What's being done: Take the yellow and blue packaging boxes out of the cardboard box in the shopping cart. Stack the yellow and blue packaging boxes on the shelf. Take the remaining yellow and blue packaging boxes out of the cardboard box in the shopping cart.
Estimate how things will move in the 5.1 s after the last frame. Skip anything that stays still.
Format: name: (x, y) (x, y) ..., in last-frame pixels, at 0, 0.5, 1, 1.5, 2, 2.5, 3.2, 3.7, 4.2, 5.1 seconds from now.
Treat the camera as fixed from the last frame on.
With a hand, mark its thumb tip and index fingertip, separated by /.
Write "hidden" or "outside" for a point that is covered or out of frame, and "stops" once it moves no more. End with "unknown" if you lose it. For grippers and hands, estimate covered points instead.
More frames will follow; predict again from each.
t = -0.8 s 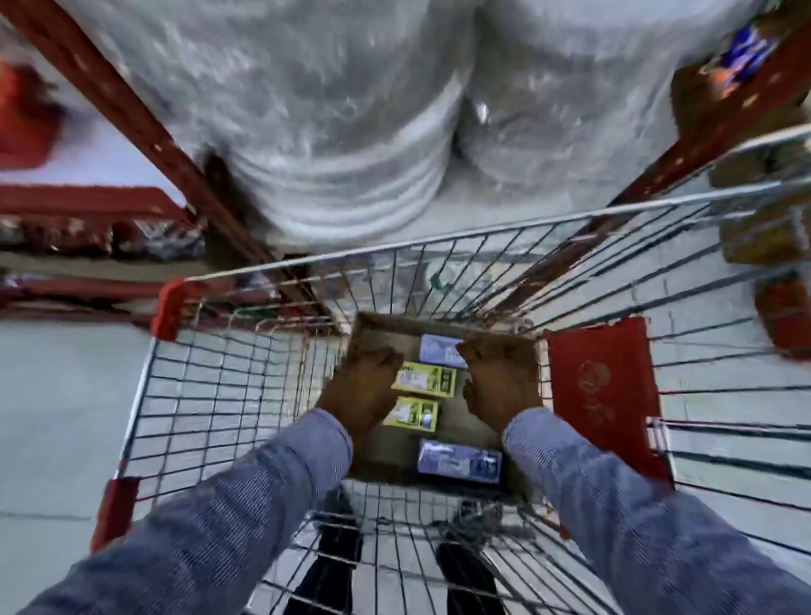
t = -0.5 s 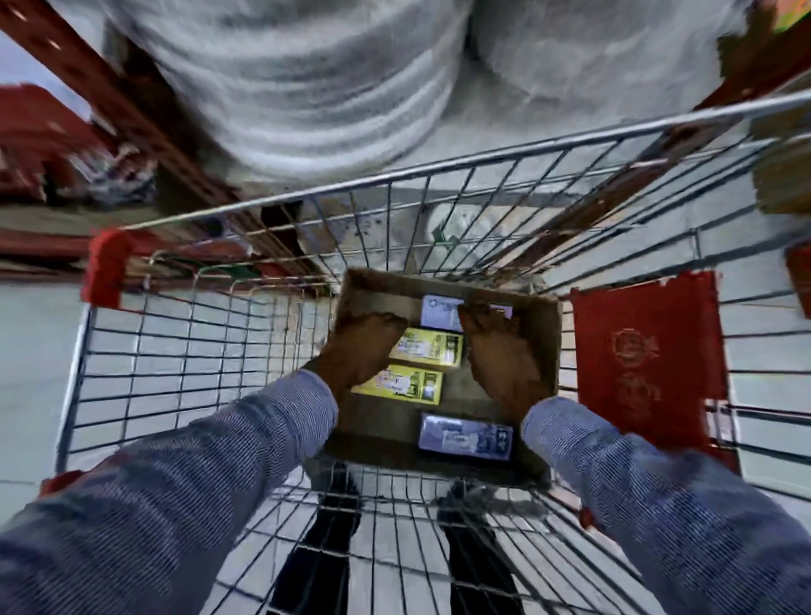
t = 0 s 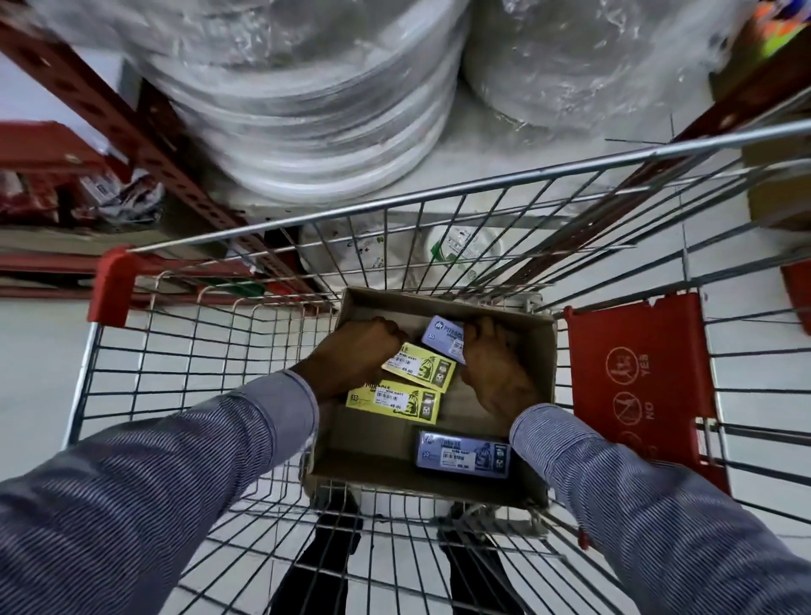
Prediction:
yellow packaging box: (414, 365) (298, 339) hidden hidden hidden hidden hidden hidden hidden hidden
blue packaging box: (459, 344) (540, 261) hidden hidden hidden hidden hidden hidden hidden hidden
left hand: (382, 371)/(397, 338) (202, 442)/(263, 276) unknown
right hand: (473, 374)/(469, 326) (523, 306)/(571, 277) unknown

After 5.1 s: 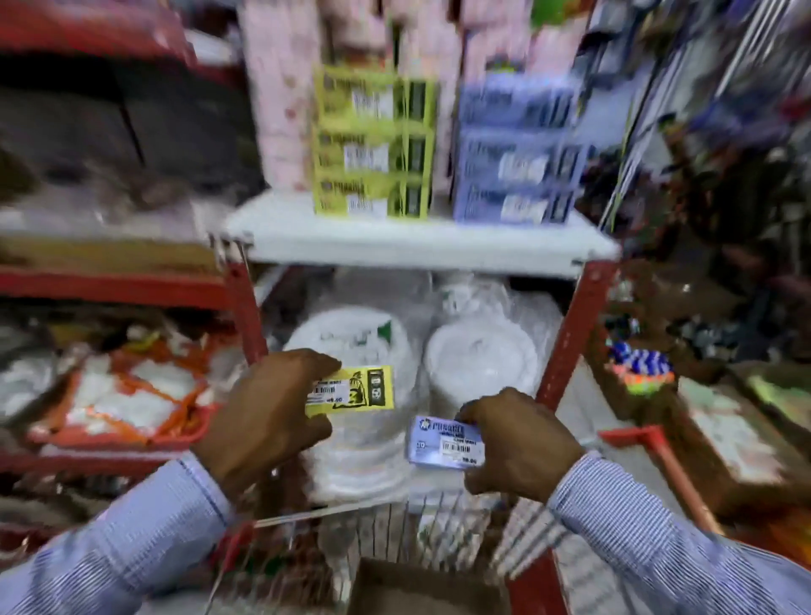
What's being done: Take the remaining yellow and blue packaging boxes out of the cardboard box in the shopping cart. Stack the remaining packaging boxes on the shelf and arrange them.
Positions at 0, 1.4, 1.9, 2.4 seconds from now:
yellow packaging box: (340, 392) (373, 92) (359, 87) (351, 86)
blue packaging box: (459, 444) (521, 104) (530, 107) (530, 107)
left hand: (321, 430)/(335, 366) (349, 115)/(377, 78) (332, 141)/(340, 50) (327, 128)/(333, 56)
right hand: (465, 484)/(469, 434) (544, 124)/(529, 90) (398, 152)/(391, 57) (382, 144)/(378, 71)

